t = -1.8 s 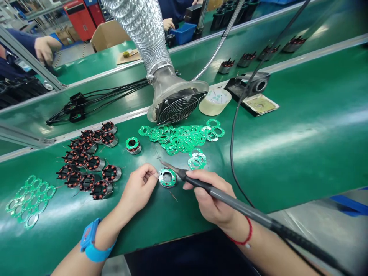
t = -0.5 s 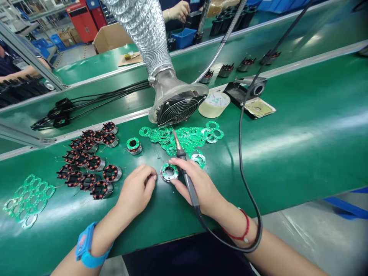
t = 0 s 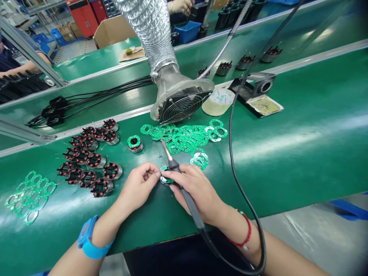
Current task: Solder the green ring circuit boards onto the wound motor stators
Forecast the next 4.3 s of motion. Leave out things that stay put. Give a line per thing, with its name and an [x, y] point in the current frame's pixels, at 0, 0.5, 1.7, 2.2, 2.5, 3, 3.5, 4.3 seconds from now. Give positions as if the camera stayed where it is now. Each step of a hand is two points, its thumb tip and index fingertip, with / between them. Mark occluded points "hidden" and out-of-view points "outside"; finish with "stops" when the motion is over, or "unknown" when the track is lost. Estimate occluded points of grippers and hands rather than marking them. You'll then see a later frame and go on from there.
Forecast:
soldering iron: [184, 192] [225, 194] [189, 180] [184, 192] [184, 193] [187, 192] [229, 196] [191, 181]
right hand: [173, 185]/[162, 173] [201, 188]/[189, 180] [172, 180]/[172, 160] [174, 187]/[162, 173] [174, 187]/[162, 174] [178, 182]/[166, 170] [204, 191]/[193, 183] [174, 178]/[172, 159]

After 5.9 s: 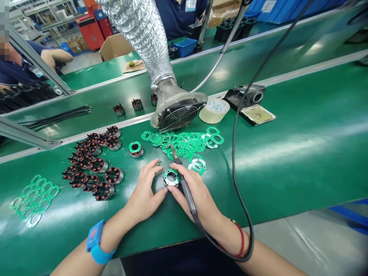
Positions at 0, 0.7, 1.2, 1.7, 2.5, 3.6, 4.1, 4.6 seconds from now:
soldering iron: [186, 189] [235, 162] [228, 141] [219, 139] [220, 141] [226, 145] [227, 156] [215, 165]
stator topped with green board: [171, 179] [136, 146] [84, 105] [72, 105] [72, 105] [72, 105] [72, 105] hidden
stator topped with green board: [136, 150] [127, 138] [72, 100] [39, 73] [39, 73] [39, 73] [39, 73] hidden
bunch of bare wound stators: [137, 104] [137, 104] [137, 104] [137, 104] [144, 90] [124, 111] [103, 143] [107, 140]
left hand: [166, 188]/[167, 167] [143, 158]/[139, 144] [94, 119]/[90, 117] [106, 109]/[101, 107] [137, 105]/[129, 93] [125, 117]/[123, 115] [108, 154]/[108, 150] [145, 200]/[146, 186]
right hand: [171, 184]/[171, 165] [209, 158]/[216, 135] [216, 137]/[215, 125] [209, 139]/[206, 128] [210, 140]/[208, 128] [214, 138]/[213, 125] [212, 148]/[209, 135] [202, 163]/[196, 152]

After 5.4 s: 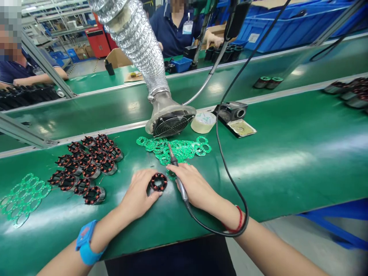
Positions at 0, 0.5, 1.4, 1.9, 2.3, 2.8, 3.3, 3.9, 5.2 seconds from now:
soldering iron: [179, 178] [193, 190] [210, 196] [211, 196] [202, 196] [194, 186] [180, 191] [164, 182] [172, 193]
black copper-wound stator: [158, 182] [151, 186] [154, 182] [154, 181] [154, 183] [157, 194] [157, 189] [155, 184] [158, 186]
green ring circuit board: hidden [166, 173] [166, 173] [166, 173] [166, 173] [169, 185] [169, 189] [158, 182] [160, 184]
left hand: [159, 190]/[159, 174] [151, 195]/[157, 177] [157, 189]/[156, 173] [157, 189]/[156, 174] [158, 190]/[156, 175] [162, 204]/[163, 182] [157, 200]/[157, 180] [155, 191]/[158, 180] [160, 190]/[161, 174]
right hand: [178, 178]/[167, 167] [181, 182]/[175, 170] [196, 190]/[191, 187] [195, 189]/[191, 184] [190, 189]/[183, 177] [177, 179]/[178, 167] [168, 196]/[166, 176] [159, 186]/[151, 170] [167, 192]/[161, 175]

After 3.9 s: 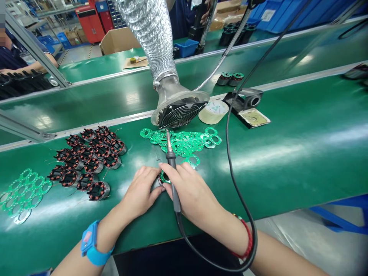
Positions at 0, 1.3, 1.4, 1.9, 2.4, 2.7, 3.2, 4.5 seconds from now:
soldering iron: [174, 178] [183, 189] [185, 189] [189, 183] [191, 182] [174, 179] [179, 191] [193, 182]
left hand: [163, 186]/[165, 175] [169, 185]/[169, 169] [173, 185]/[172, 170] [168, 186]/[175, 174] [170, 184]/[166, 158] [158, 186]/[161, 163] [162, 177]/[159, 181] [153, 177]/[153, 182]
right hand: [168, 182]/[159, 165] [177, 188]/[171, 170] [180, 187]/[172, 171] [179, 181]/[176, 168] [181, 181]/[177, 166] [170, 185]/[158, 170] [167, 190]/[162, 174] [179, 180]/[173, 163]

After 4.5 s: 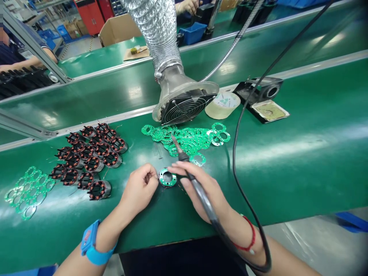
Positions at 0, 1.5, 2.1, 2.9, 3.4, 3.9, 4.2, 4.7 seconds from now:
soldering iron: [197, 186] [223, 195] [197, 191] [199, 189] [224, 196] [221, 195] [211, 188] [177, 184]
black copper-wound stator: [167, 179] [164, 173] [163, 173] [162, 172] [163, 174] stops
green ring circuit board: [167, 177] [164, 171] [163, 171] [162, 170] [163, 172] stops
left hand: [154, 177]/[154, 182] [153, 170]/[155, 172] [155, 170]/[156, 172] [152, 167]/[152, 170] [153, 169]/[155, 175] stops
right hand: [181, 182]/[175, 164] [207, 189]/[190, 178] [180, 185]/[174, 170] [181, 181]/[174, 166] [203, 189]/[188, 181] [198, 187]/[185, 181] [194, 184]/[187, 171] [172, 183]/[157, 167]

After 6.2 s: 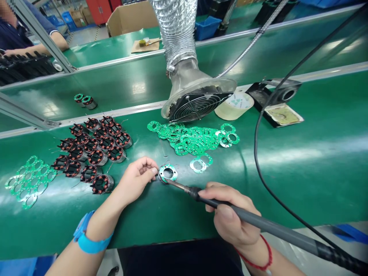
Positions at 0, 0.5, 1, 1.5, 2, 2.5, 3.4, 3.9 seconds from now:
soldering iron: [239, 212] [230, 197] [218, 205] [185, 195] [197, 194] [227, 203] [193, 182] [191, 187]
left hand: [159, 170]/[157, 170] [159, 169]/[158, 171] [158, 169]/[158, 170] [161, 169]/[160, 172] [158, 168]/[158, 172] [156, 170]/[156, 173] [155, 170]/[156, 173] [172, 182]/[173, 165]
right hand: [218, 205]/[199, 196] [214, 192]/[198, 181] [198, 196]/[187, 189] [167, 186]/[159, 166] [180, 181]/[175, 162] [201, 194]/[193, 183] [174, 180]/[179, 158] [176, 179]/[177, 163]

